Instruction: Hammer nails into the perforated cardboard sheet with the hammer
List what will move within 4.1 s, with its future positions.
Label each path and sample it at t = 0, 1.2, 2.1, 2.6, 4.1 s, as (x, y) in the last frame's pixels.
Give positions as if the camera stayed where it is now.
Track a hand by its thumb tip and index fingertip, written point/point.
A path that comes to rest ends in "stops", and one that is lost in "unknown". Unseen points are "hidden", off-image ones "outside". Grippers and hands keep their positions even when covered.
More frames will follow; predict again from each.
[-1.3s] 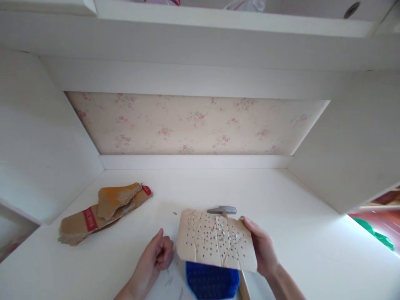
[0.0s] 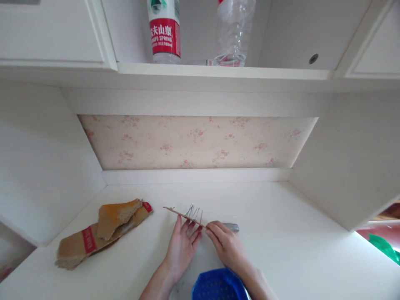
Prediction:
left hand: (183, 216)/(193, 218) (187, 219)/(195, 218) (189, 218)/(200, 217) (190, 219)/(201, 218) (200, 234)/(201, 225)
right hand: (208, 231)/(203, 231) (204, 240)/(194, 227) (200, 240)/(195, 222) (201, 238)/(196, 224) (220, 240)/(205, 225)

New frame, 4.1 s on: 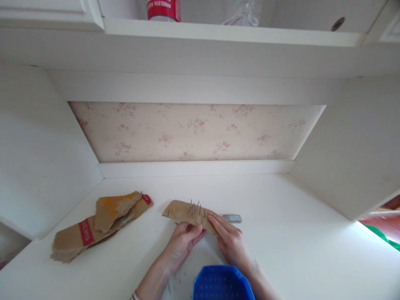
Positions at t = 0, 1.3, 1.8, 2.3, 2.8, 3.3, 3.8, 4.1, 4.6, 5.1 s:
perforated cardboard sheet: (193, 216) (190, 216) (190, 216) (190, 216) (206, 200) (195, 210) (194, 212) (193, 213) (195, 223) (195, 223)
bunch of thin nails: (196, 209) (197, 210) (196, 211) (197, 211) (209, 195) (198, 203) (197, 205) (196, 205) (190, 214) (190, 215)
left hand: (202, 226)/(203, 217) (203, 222)/(205, 228) (205, 224)/(206, 230) (205, 223)/(205, 232) (206, 223)/(206, 235) (188, 224)/(191, 229) (184, 216)/(185, 217) (188, 216)/(185, 211) (187, 214)/(189, 217) (187, 216)/(188, 223)
right hand: (223, 231)/(207, 216) (219, 231)/(207, 221) (217, 232)/(207, 221) (218, 231)/(209, 221) (224, 224)/(218, 213) (219, 229)/(211, 218) (222, 229)/(209, 217) (225, 231)/(208, 218) (222, 233)/(205, 224) (224, 233)/(206, 223)

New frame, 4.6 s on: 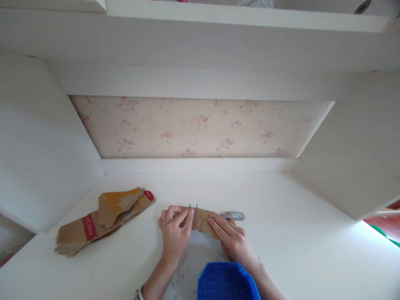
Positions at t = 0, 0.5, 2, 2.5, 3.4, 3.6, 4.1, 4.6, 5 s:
perforated cardboard sheet: (198, 220) (198, 220) (195, 212) (190, 206) (190, 202) (191, 204) (193, 205) (194, 208) (199, 215)
bunch of thin nails: (193, 211) (193, 211) (195, 207) (194, 205) (196, 201) (197, 202) (200, 203) (204, 209) (205, 218)
left hand: (190, 211)/(192, 214) (190, 212)/(191, 219) (192, 210)/(194, 206) (193, 209)/(193, 204) (196, 211)/(199, 207) (197, 212)/(199, 206) (196, 224)/(198, 213) (200, 220)/(199, 208) (204, 227)/(205, 212)
right hand: (225, 230)/(208, 221) (227, 230)/(209, 220) (220, 229)/(206, 218) (218, 235)/(203, 223) (198, 208)/(197, 213) (200, 207)/(197, 214) (202, 209)/(200, 216) (205, 223)/(203, 215) (209, 241)/(216, 225)

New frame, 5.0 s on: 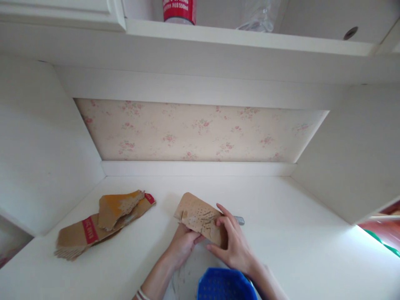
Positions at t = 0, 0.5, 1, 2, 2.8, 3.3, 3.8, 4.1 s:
perforated cardboard sheet: (201, 218) (206, 221) (225, 216) (223, 220) (221, 220) (219, 220) (218, 224) (218, 227)
bunch of thin nails: (207, 222) (212, 224) (232, 220) (230, 221) (229, 224) (227, 224) (225, 227) (222, 230)
left hand: (206, 231)/(206, 216) (211, 235)/(212, 220) (194, 219)/(197, 218) (181, 225)/(189, 223) (195, 232)/(200, 235) (196, 226)/(201, 225) (202, 231)/(204, 230) (212, 235)/(217, 233)
right hand: (211, 245)/(218, 229) (219, 245)/(227, 236) (230, 237)/(241, 235) (229, 242)/(240, 239) (228, 242)/(238, 237) (227, 244)/(237, 237) (227, 248)/(236, 240) (225, 252)/(230, 240)

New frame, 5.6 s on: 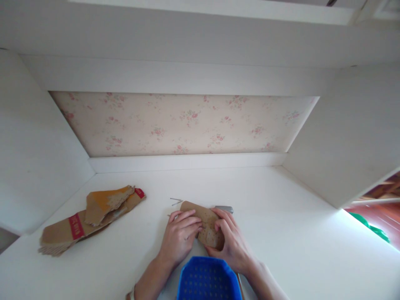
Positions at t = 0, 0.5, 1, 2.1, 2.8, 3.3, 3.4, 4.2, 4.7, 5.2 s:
perforated cardboard sheet: (203, 225) (202, 222) (204, 224) (196, 222) (197, 223) (218, 202) (217, 203) (210, 208) (206, 213) (198, 221)
bunch of thin nails: hidden hidden hidden (199, 220) (195, 217) (192, 216) (185, 212) (183, 214) (183, 214) hidden
left hand: (199, 226)/(205, 227) (200, 228)/(203, 226) (201, 228)/(206, 226) (190, 228)/(195, 223) (187, 230)/(194, 232) (186, 220)/(191, 218) (180, 215)/(184, 212) (175, 217)/(180, 211) (179, 215)/(183, 211) (197, 236)/(197, 233)
right hand: (212, 243)/(216, 234) (211, 244)/(215, 233) (210, 244)/(215, 232) (204, 249)/(212, 237) (208, 243)/(218, 232) (223, 226)/(229, 224) (224, 223)/(230, 222) (217, 228)/(225, 224) (212, 233)/(222, 228) (205, 245)/(210, 227)

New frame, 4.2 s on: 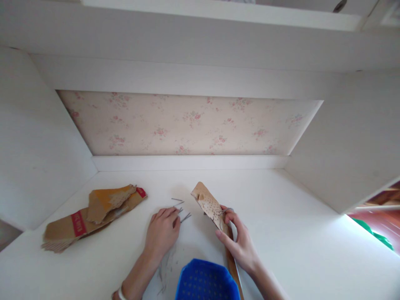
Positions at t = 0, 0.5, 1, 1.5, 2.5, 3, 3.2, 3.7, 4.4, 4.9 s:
perforated cardboard sheet: (212, 209) (207, 214) (199, 221) (197, 221) (193, 218) stops
left hand: (176, 217)/(181, 212) (180, 215)/(184, 211) (198, 237)/(198, 234) (193, 233)/(201, 228) (198, 222)/(202, 216) stops
right hand: (218, 229)/(226, 226) (213, 235)/(223, 230) (206, 246)/(211, 229) (203, 249)/(206, 222) (206, 227)/(201, 221) (205, 228)/(199, 229) (205, 226)/(200, 228) (207, 225)/(202, 222) (204, 230)/(199, 229) (202, 236)/(201, 219)

